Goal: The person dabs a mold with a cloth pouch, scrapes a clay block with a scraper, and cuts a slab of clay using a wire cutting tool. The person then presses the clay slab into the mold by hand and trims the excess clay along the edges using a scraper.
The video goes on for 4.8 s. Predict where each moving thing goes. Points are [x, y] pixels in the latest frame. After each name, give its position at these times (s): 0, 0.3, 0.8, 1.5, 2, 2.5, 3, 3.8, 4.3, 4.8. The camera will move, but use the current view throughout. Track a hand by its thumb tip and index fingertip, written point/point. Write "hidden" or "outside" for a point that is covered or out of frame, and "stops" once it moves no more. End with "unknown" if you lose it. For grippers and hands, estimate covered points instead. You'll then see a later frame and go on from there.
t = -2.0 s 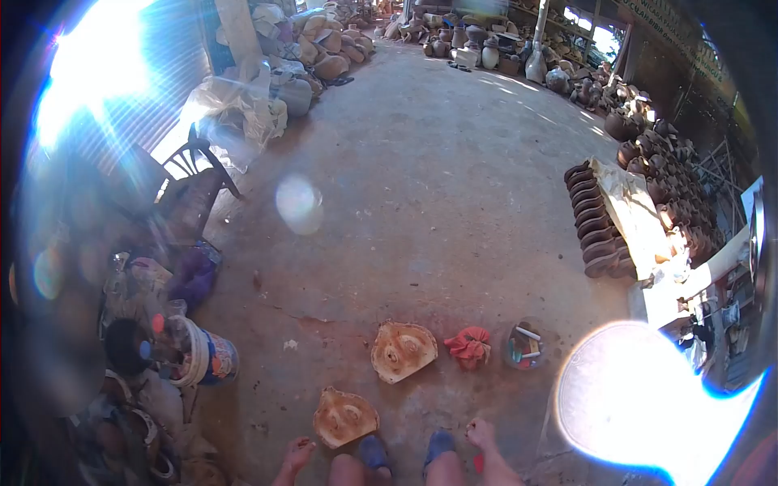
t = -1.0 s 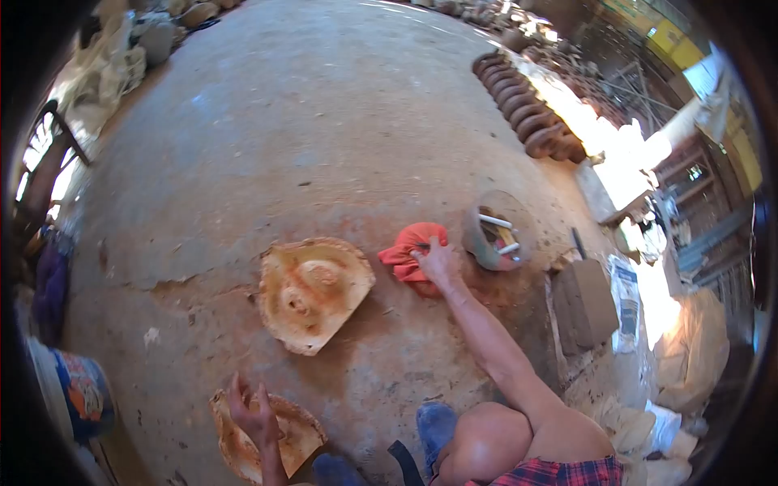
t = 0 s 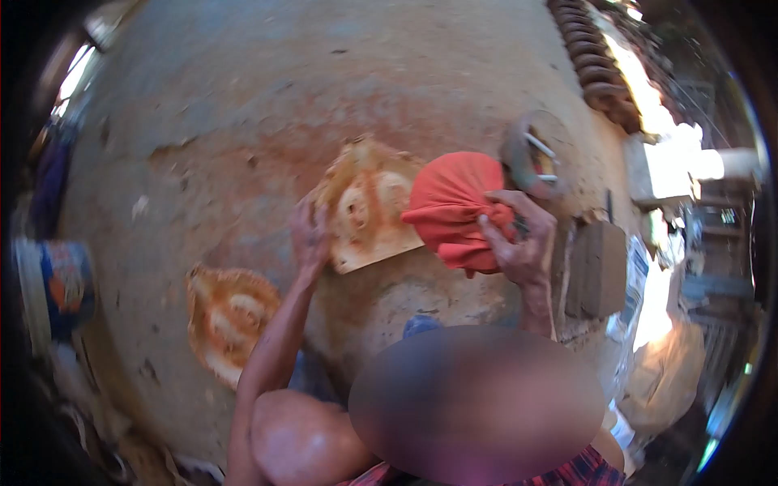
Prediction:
orange-stained plaster mold half: [371, 204] [370, 200] [374, 197] [377, 210] [368, 205] [367, 207] [370, 205] [404, 104] stops
orange-stained plaster mold half: [233, 323] [233, 323] [233, 323] [233, 323] [233, 323] [233, 323] [233, 323] [233, 323] [271, 272] [338, 219]
red cloth pouch: [459, 211] [389, 231] [356, 244] [356, 181] [401, 171] [433, 225] [428, 231] [426, 250] [383, 263] [319, 266]
left hand: [321, 207]/[313, 196] [313, 209]/[309, 197] [299, 208]/[310, 198] [314, 215]/[304, 195] [314, 216]/[303, 196] [317, 219]/[308, 209] [342, 248]/[326, 234] [161, 308]/[139, 310] [226, 297]/[220, 297] [277, 255]/[288, 255]
right hand: [479, 220]/[485, 197] [407, 244]/[406, 222] [360, 257]/[359, 233] [357, 166]/[366, 150] [401, 167]/[408, 154] [441, 223]/[449, 208] [445, 227]/[453, 211] [441, 252]/[447, 233] [390, 275]/[391, 254] [319, 270]/[316, 250]

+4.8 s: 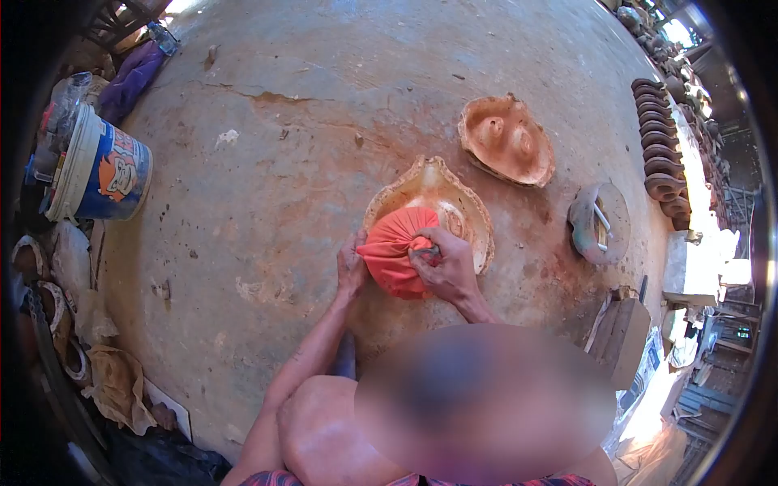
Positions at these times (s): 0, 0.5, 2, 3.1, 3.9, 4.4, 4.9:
orange-stained plaster mold half: [429, 219] [428, 226] [429, 221] [440, 232] [437, 225] stops
red cloth pouch: [402, 252] [416, 213] [446, 256] [381, 90] stops
red plastic scraper: [505, 389] [505, 389] [505, 389] [505, 389] [509, 390] [640, 288] [597, 217]
left hand: [363, 229]/[369, 235] [363, 229]/[370, 230] [365, 226]/[365, 217] [365, 221]/[354, 212] [435, 343]/[435, 297] [659, 389]/[650, 383] [674, 348]/[667, 341]
right hand: [411, 252]/[416, 234] [429, 191]/[437, 180] [445, 257]/[457, 244] [438, 165]/[442, 165] [500, 407]/[506, 402] [639, 294]/[638, 297] [600, 226]/[597, 228]

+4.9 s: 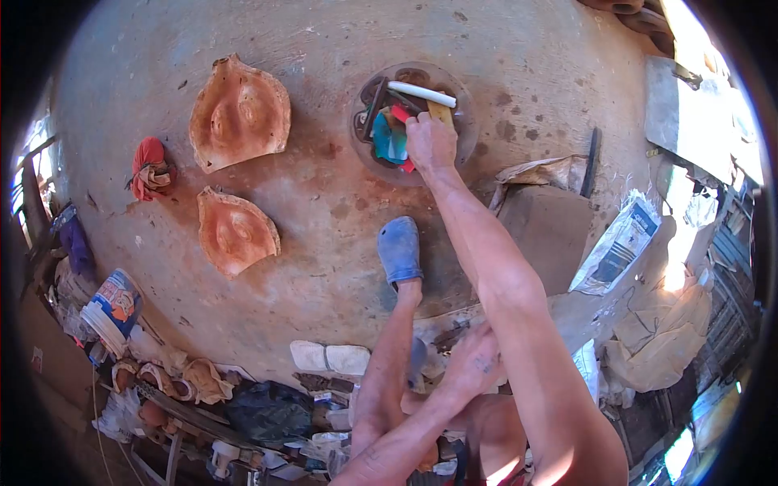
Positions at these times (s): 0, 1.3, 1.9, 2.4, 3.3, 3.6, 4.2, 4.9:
red plastic scraper: [402, 115] [547, 212] [545, 273] [520, 311] [570, 225] [552, 304] [565, 287] [501, 298]
left hand: [505, 352]/[504, 331] [542, 349]/[537, 334] [539, 351]/[537, 336] [543, 352]/[542, 337] [538, 350]/[536, 338] [548, 349]/[546, 338] [548, 347]/[544, 340] [527, 319]/[526, 311]
right hand: [412, 127]/[413, 127] [549, 218]/[543, 205] [549, 281]/[548, 271] [524, 315]/[522, 306] [573, 228]/[571, 222] [555, 308]/[554, 300] [567, 293]/[565, 286] [499, 313]/[503, 308]

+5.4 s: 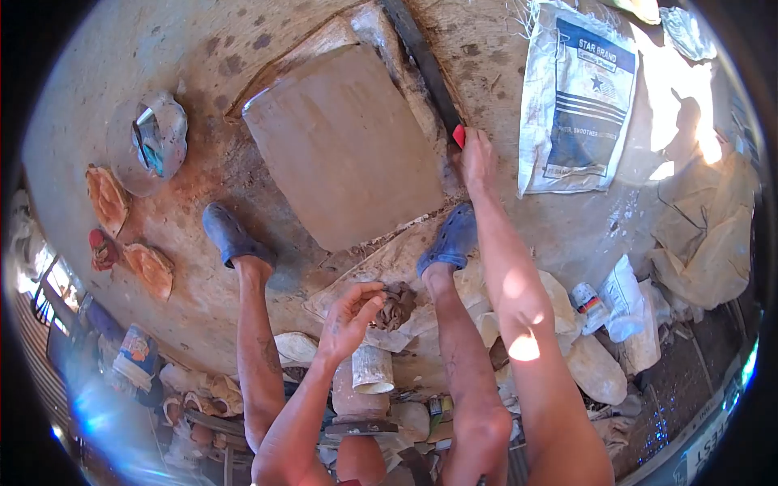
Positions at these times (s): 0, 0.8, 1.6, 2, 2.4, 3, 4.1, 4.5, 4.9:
red plastic scraper: [459, 136] [457, 294] [465, 297] [448, 238] [533, 139] [489, 175] stops
long dark wire cutting bow: [424, 67] [522, 248] [468, 249] [462, 250] [468, 254] [499, 263] [286, 122] [254, 95] [239, 97]
left hand: [378, 300]/[378, 288] [445, 350]/[449, 335] [397, 345]/[396, 337] [399, 342]/[397, 336] [406, 345]/[405, 340] [473, 351]/[475, 349] [216, 186]/[214, 153] [200, 172]/[192, 149] [195, 179]/[192, 156]
right hand: [456, 143]/[461, 131] [482, 292]/[474, 275] [465, 302]/[473, 288] [465, 247]/[448, 232] [523, 142]/[524, 138] [520, 221]/[499, 224] [447, 107]/[437, 69] [432, 45]/[412, 18] [418, 41]/[382, 22]

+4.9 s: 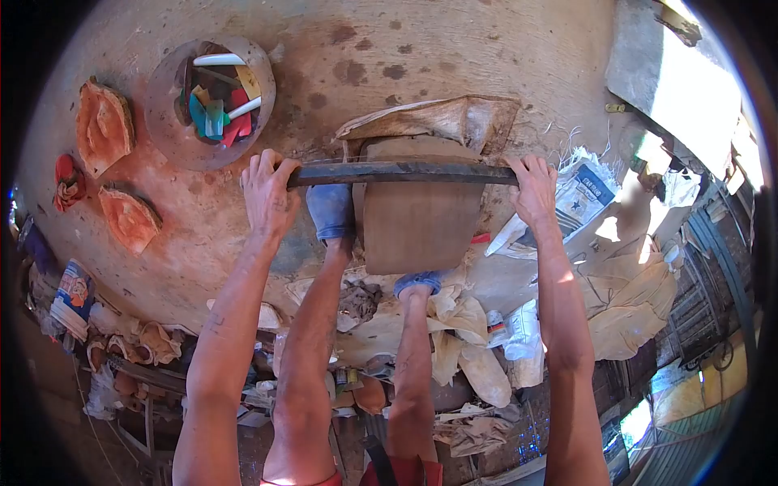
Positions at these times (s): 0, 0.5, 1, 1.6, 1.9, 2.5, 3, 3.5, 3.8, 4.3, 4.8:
long dark wire cutting bow: [404, 173] [396, 169] [396, 169] [395, 168] [400, 189] [411, 254] [406, 291] [515, 208] [493, 176] [516, 107] [516, 107]
thin brown clay slab: hidden hidden hidden hidden hidden hidden [416, 208] [416, 208] [416, 208] [419, 222] [417, 240]
left hand: [286, 191]/[295, 168] [281, 188]/[292, 158] [281, 186]/[292, 157] [289, 194]/[298, 168] [303, 215]/[314, 198] [334, 271]/[342, 255] [340, 297]/[349, 268] [362, 302]/[324, 283] [380, 275]/[367, 262] [404, 280]/[391, 276] [399, 356]/[399, 318]
right hand: [516, 187]/[506, 158] [508, 186]/[497, 158] [505, 191]/[495, 163] [505, 195]/[501, 174] [503, 216]/[502, 200] [492, 266]/[492, 254] [470, 297]/[471, 284] [473, 293]/[483, 285] [466, 251]/[484, 241] [419, 280]/[425, 261] [462, 315]/[460, 301]

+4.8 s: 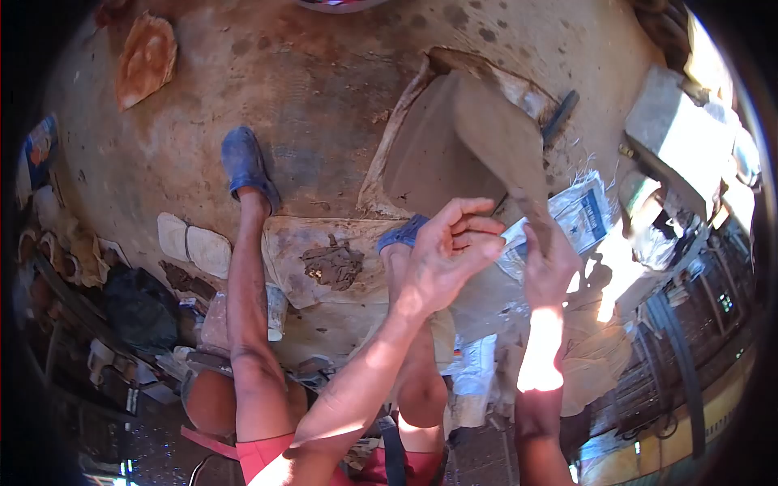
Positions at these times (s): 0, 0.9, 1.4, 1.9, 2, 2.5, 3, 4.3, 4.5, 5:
red plastic scraper: [489, 230] [489, 230] [489, 230] [489, 230] [489, 230] [489, 230] [489, 230] [524, 139] outside outside
thin brown clay slab: [501, 140] [153, 97] [132, 65] [147, 63] stops
left hand: [491, 233]/[479, 203] [121, 143]/[133, 120] [102, 88]/[104, 76] [114, 87]/[113, 81] [115, 87]/[114, 83] [103, 118]/[108, 113] [258, 189]/[273, 175] [395, 268]/[391, 251] [377, 253]/[372, 232] [350, 232]/[352, 213]
right hand: [531, 233]/[539, 208] [130, 95]/[157, 68] [137, 49]/[145, 40] [158, 41]/[170, 30] [150, 46]/[171, 30] [165, 120]/[177, 124] [417, 267]/[421, 267] [521, 150]/[528, 147] outside outside

